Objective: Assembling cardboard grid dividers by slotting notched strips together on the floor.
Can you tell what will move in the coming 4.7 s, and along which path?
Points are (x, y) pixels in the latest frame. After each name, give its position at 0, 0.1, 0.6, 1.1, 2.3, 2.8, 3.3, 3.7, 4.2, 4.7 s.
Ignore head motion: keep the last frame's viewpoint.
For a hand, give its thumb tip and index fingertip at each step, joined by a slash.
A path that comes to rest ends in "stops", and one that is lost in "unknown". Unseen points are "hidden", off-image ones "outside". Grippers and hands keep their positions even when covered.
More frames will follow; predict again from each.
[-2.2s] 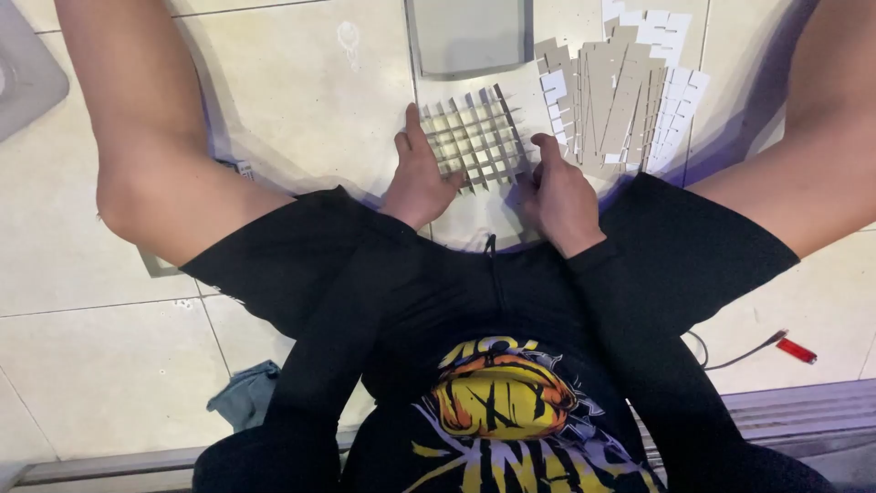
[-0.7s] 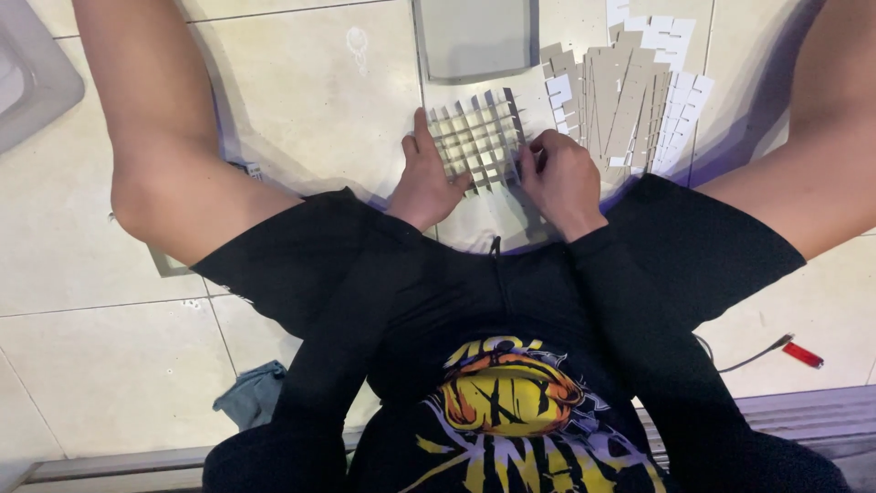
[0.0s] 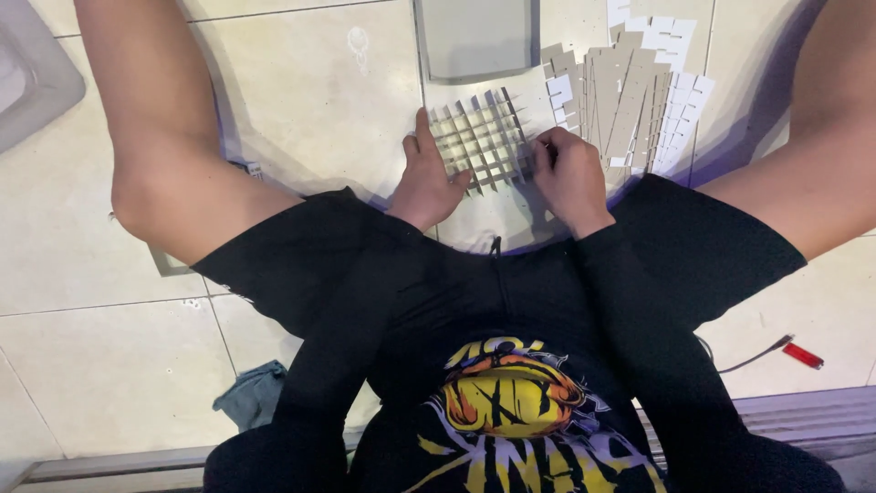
left hand: (464, 171)/(420, 113) (464, 171)/(421, 114) (446, 146)/(418, 111) (450, 150)/(418, 111) (458, 162)/(442, 101) (460, 165)/(465, 115) (462, 167)/(464, 115) (457, 171)/(416, 105) (472, 217)/(450, 183) (483, 221)/(474, 168)
right hand: (538, 148)/(536, 148) (535, 148)/(534, 148) (528, 155)/(532, 153) (526, 150)/(532, 140) (520, 134)/(518, 123) (523, 136)/(519, 124) (522, 137)/(517, 129) (568, 110)/(546, 92) (537, 127)/(512, 108) (494, 198)/(496, 171)

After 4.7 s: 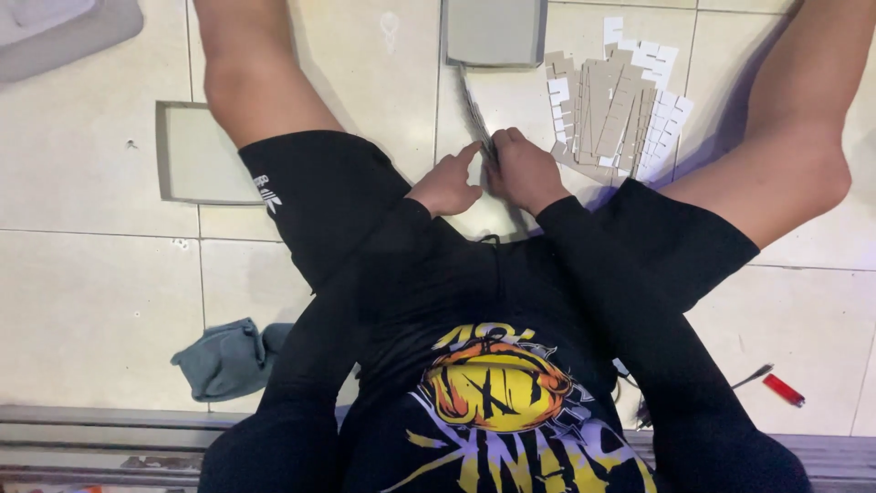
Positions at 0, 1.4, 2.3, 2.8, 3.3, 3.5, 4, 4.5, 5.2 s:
cardboard grid divider: (480, 130) (479, 122) (489, 133) (484, 123) (474, 112) (475, 110) (475, 101) stops
shallow grey cardboard tray: (493, 27) (490, 109) (489, 114) (486, 113) (477, 99) stops
left hand: (480, 191)/(477, 147) (442, 141)/(434, 106) (445, 138)/(436, 100) (439, 142)/(437, 97) (438, 138)/(433, 105) (438, 139)/(434, 101) (441, 139)/(431, 104) (451, 116)/(447, 97) (515, 113)/(506, 122)
right hand: (492, 171)/(497, 150) (491, 148)/(493, 146) (490, 178)/(532, 111) (519, 184)/(523, 175) (526, 157)/(527, 148) (521, 157)/(523, 147) (517, 141)/(517, 133) (542, 115)/(527, 107) (532, 107)/(519, 110)

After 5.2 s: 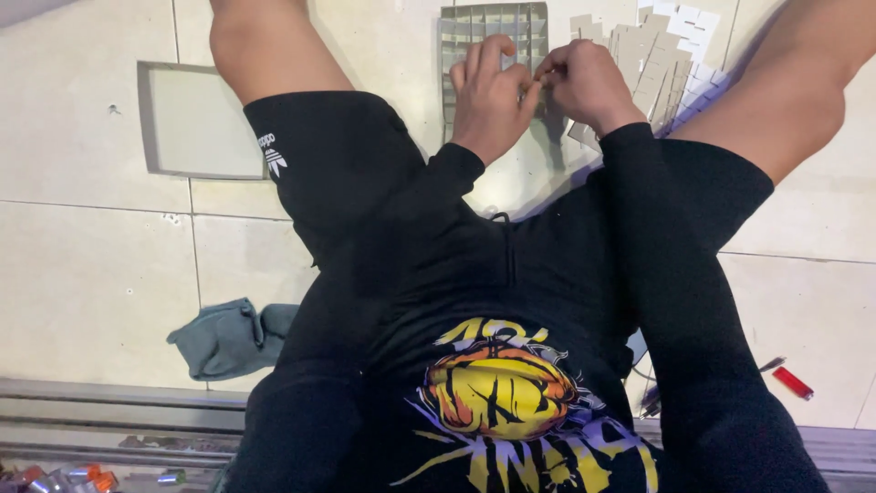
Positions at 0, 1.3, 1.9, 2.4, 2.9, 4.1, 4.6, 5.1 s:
left hand: (536, 86)/(525, 96) (532, 92)/(522, 103) (526, 94)/(520, 101) (531, 92)/(521, 104) (489, 77)/(494, 78) (455, 96)/(461, 91) (435, 87)/(442, 84) (451, 32)/(452, 24)
right hand: (555, 78)/(539, 81) (547, 83)/(531, 90) (541, 73)/(541, 82) (539, 73)/(540, 79) (554, 92)/(543, 89) (548, 109)/(538, 105) (542, 94)/(535, 96) (563, 31)/(561, 34)

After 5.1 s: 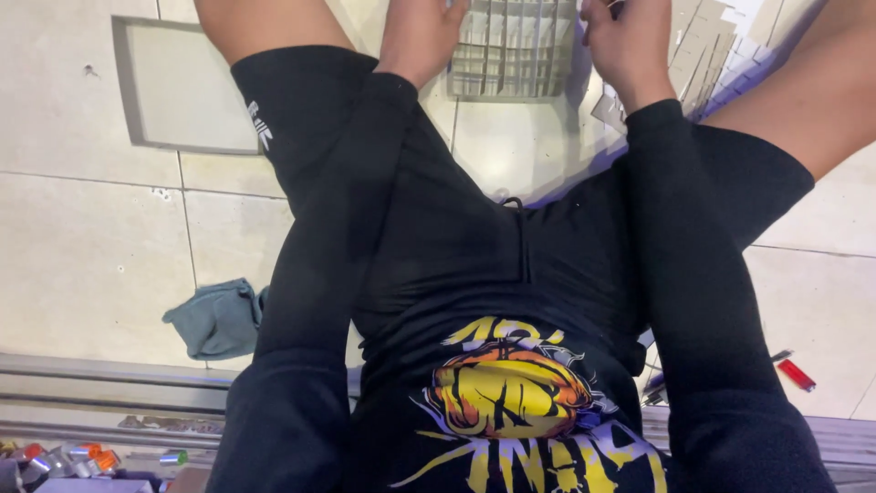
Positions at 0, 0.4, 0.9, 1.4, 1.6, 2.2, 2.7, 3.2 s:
left hand: outside (454, 19)/(459, 10) (452, 23)/(462, 20) (451, 23)/(463, 22) (454, 23)/(462, 22) (453, 28)/(459, 30) (459, 37)/(459, 38) (458, 27)/(461, 30)
right hand: outside (566, 24)/(564, 20) (571, 26)/(564, 32) (570, 16)/(570, 39) (565, 17)/(572, 28) (580, 42)/(577, 47) (561, 35)/(562, 33) (569, 26)/(566, 32)

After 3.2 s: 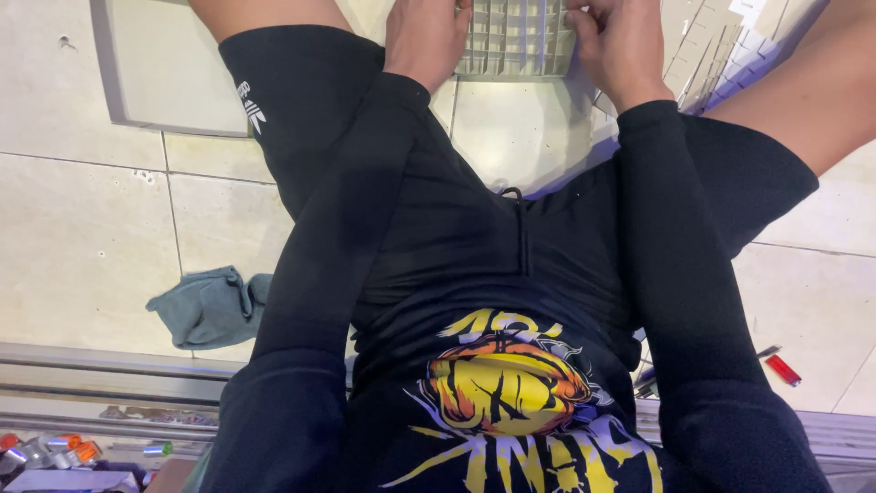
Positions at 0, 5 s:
left hand: (460, 10)/(464, 13) outside/(459, 9)
right hand: (575, 12)/(571, 19) (603, 20)/(585, 45)

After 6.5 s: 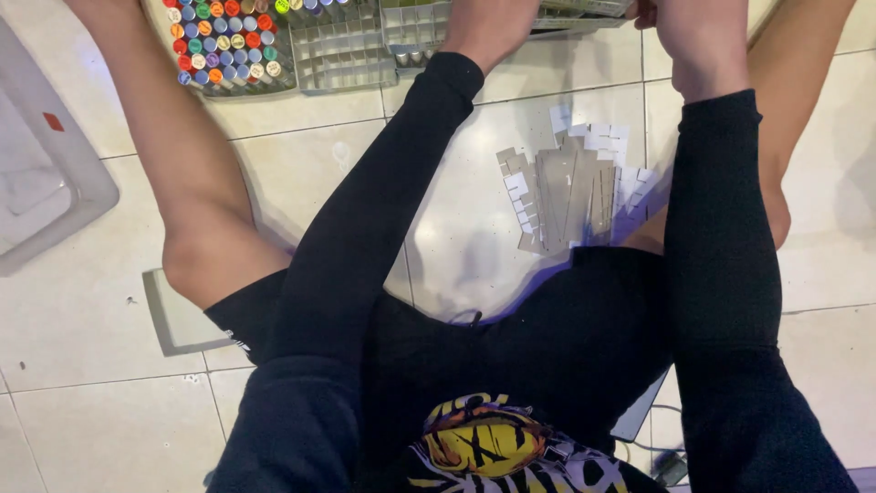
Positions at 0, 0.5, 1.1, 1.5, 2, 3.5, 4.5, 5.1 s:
shallow grey cardboard tray: (185, 315) (185, 315) (178, 283) (76, 365) (299, 225) (438, 212) (394, 128) (394, 128)
bunch of notched cardboard strips: (575, 192) (575, 192) (575, 192) (575, 192) (575, 192) (545, 172) (542, 176) (547, 178)
right hand: outside outside (314, 187)/(296, 195) (244, 299)/(231, 295) (363, 197)/(353, 188) (522, 177)/(552, 135) (505, 186)/(542, 141) (543, 167)/(566, 133)

